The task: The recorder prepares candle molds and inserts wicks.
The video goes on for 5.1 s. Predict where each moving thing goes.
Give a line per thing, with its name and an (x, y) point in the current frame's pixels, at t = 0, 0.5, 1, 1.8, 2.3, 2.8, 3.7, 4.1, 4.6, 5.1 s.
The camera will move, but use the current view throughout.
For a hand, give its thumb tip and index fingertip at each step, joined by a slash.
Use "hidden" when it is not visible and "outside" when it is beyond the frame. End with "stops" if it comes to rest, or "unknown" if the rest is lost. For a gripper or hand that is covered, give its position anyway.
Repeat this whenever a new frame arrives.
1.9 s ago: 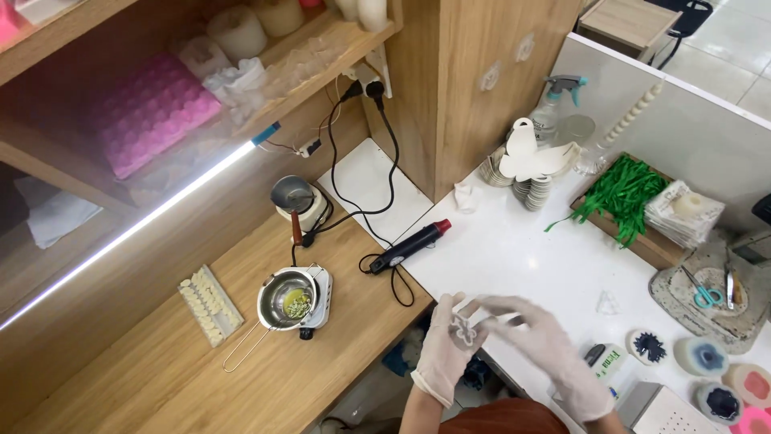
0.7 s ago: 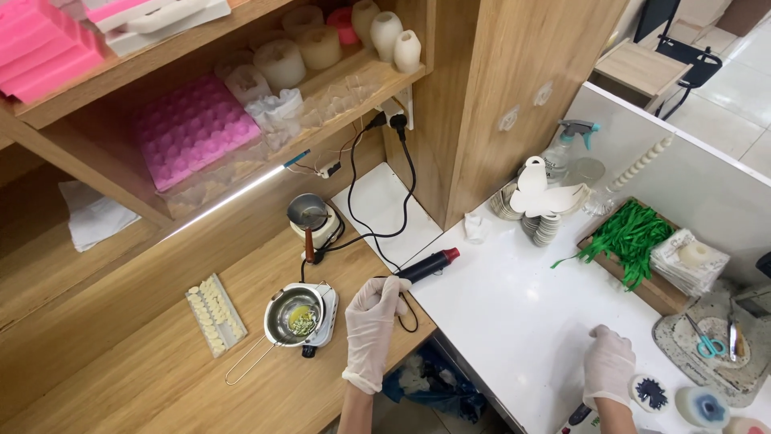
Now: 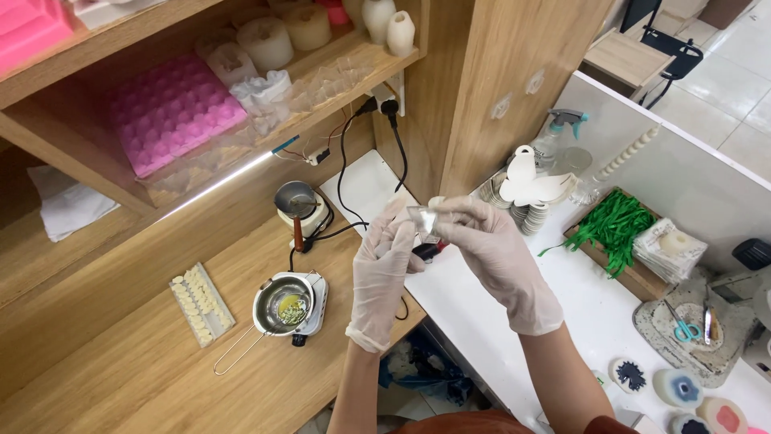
small translucent lizard-shaped silicone mold: hidden hidden (326, 266) (331, 257) (329, 259) (329, 242) (272, 135) (264, 54) (270, 66) (277, 70)
small clear plastic mold: (422, 219) (376, 184) (358, 30) (375, 37) (369, 46) (366, 57) stops
left hand: (412, 230)/(402, 202) (379, 214)/(369, 190) (348, 242)/(347, 225) (353, 236)/(350, 218) (350, 237)/(350, 220) (262, 228)/(319, 192) (221, 254)/(251, 199) (212, 292)/(245, 238) (214, 300)/(248, 247) (224, 294)/(258, 244)
right hand: (445, 225)/(436, 207) (399, 179)/(388, 156) (371, 43)/(355, 27) (390, 47)/(362, 24) (379, 71)/(361, 41) (345, 187)/(313, 162) (294, 151)/(300, 140) (270, 67)/(280, 50) (287, 70)/(280, 55) (297, 72)/(291, 58)

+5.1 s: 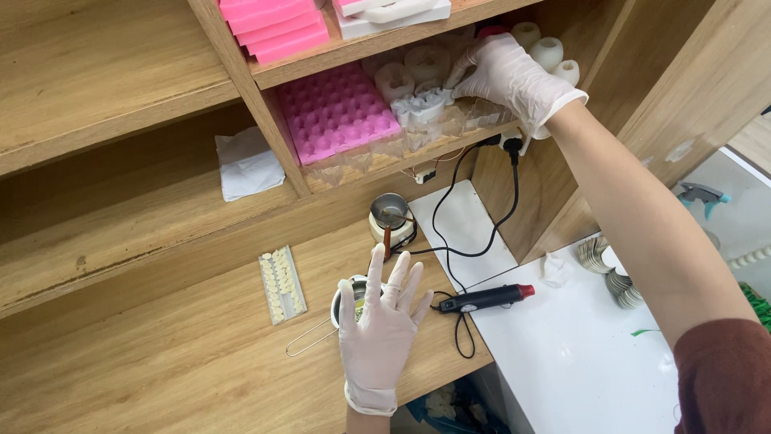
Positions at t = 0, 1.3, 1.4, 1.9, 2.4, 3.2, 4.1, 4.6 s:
left hand: (342, 285)/(378, 248) (463, 377)/(494, 376) (475, 386)/(507, 392) outside outside outside outside outside
right hand: (455, 96)/(452, 82) outside outside outside outside outside outside outside

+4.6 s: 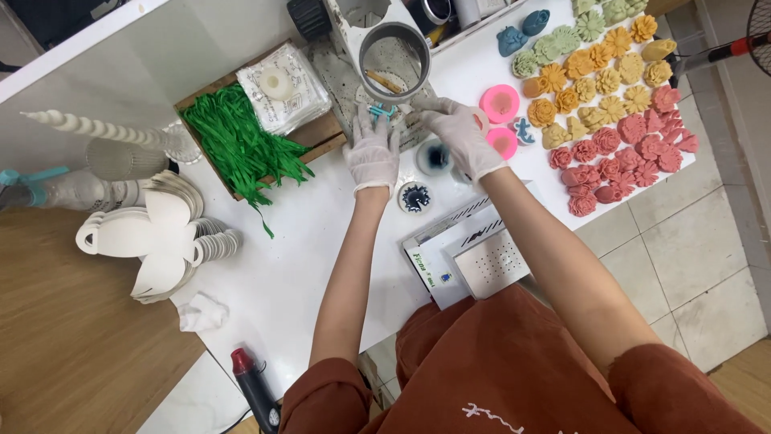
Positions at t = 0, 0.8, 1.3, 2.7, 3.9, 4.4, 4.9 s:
flat white box with perforated metal stand on top: (475, 254) (475, 254) (487, 241) (503, 280) (443, 291) stops
crumpled white tissue: (201, 313) (201, 313) (201, 313) (201, 313) (213, 314) (344, 335) (324, 195)
left hand: (398, 133)/(384, 113) (394, 252)/(388, 255) (417, 246)/(412, 258) (422, 294)/(424, 304) (225, 311)/(216, 308) (361, 342)/(347, 340) (363, 405)/(352, 394)
right hand: (422, 117)/(420, 107) (570, 206)/(565, 197) (529, 185)/(513, 199) (542, 217)/(516, 232) (545, 215)/(537, 208) (343, 352)/(337, 331) (327, 199)/(323, 196)

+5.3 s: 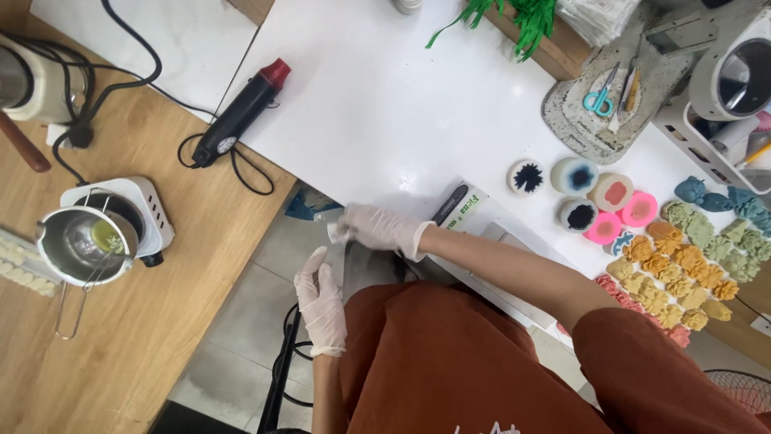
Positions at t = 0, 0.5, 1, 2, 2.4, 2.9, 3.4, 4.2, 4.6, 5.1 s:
crumpled white tissue: (339, 230) (381, 107) (475, 16) (285, 208) (286, 30) (212, 5) (305, 34) (336, 208) (472, 129) (530, 71)
black heat gun with red nozzle: (241, 113) (241, 113) (241, 113) (260, 87) (166, 42) (155, 34) (179, 38) (202, 73) stops
left hand: (329, 268)/(327, 251) (345, 291)/(343, 275) (337, 307)/(336, 290) (243, 122)/(209, 84) (178, 85)/(130, 52) (165, 82)/(124, 63) (181, 84)/(141, 60) (207, 146)/(178, 121) (283, 271)/(274, 258) (302, 282)/(293, 267)
right hand: (359, 217)/(345, 222) (396, 126)/(384, 117) (473, 29)/(471, 14) (319, 191)/(306, 193) (317, 65)/(304, 52) (251, 29)/(238, 3) (311, 81)/(314, 88) (360, 215)/(347, 199) (465, 140)/(453, 133) (532, 68)/(537, 67)

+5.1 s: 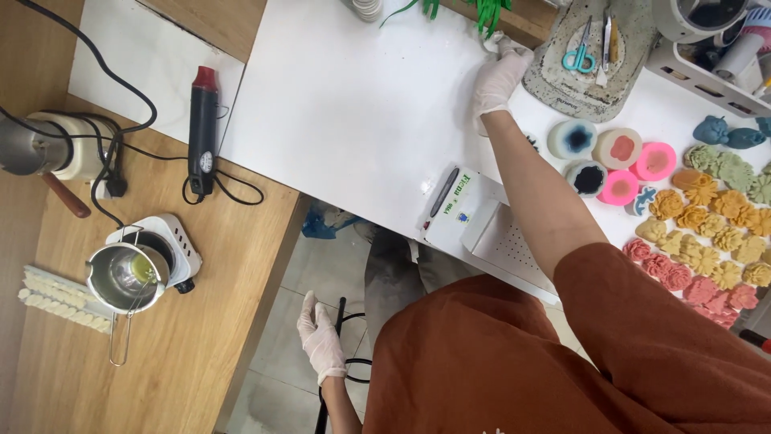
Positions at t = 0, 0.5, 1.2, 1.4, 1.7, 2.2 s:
crumpled white tissue: (496, 45) (381, 107) (429, 16) (326, 161) (416, 27) (282, 191)
left hand: (319, 305)/(310, 293) (323, 300)/(317, 290) (325, 302)/(320, 292) (324, 300)/(320, 289) (326, 300)/(322, 290) (333, 303)/(328, 293)
right hand: (502, 41)/(507, 38) (385, 114)/(389, 112) (423, 19)/(423, 23) (350, 122)/(340, 116) (396, 33)/(403, 38) (287, 167)/(297, 171)

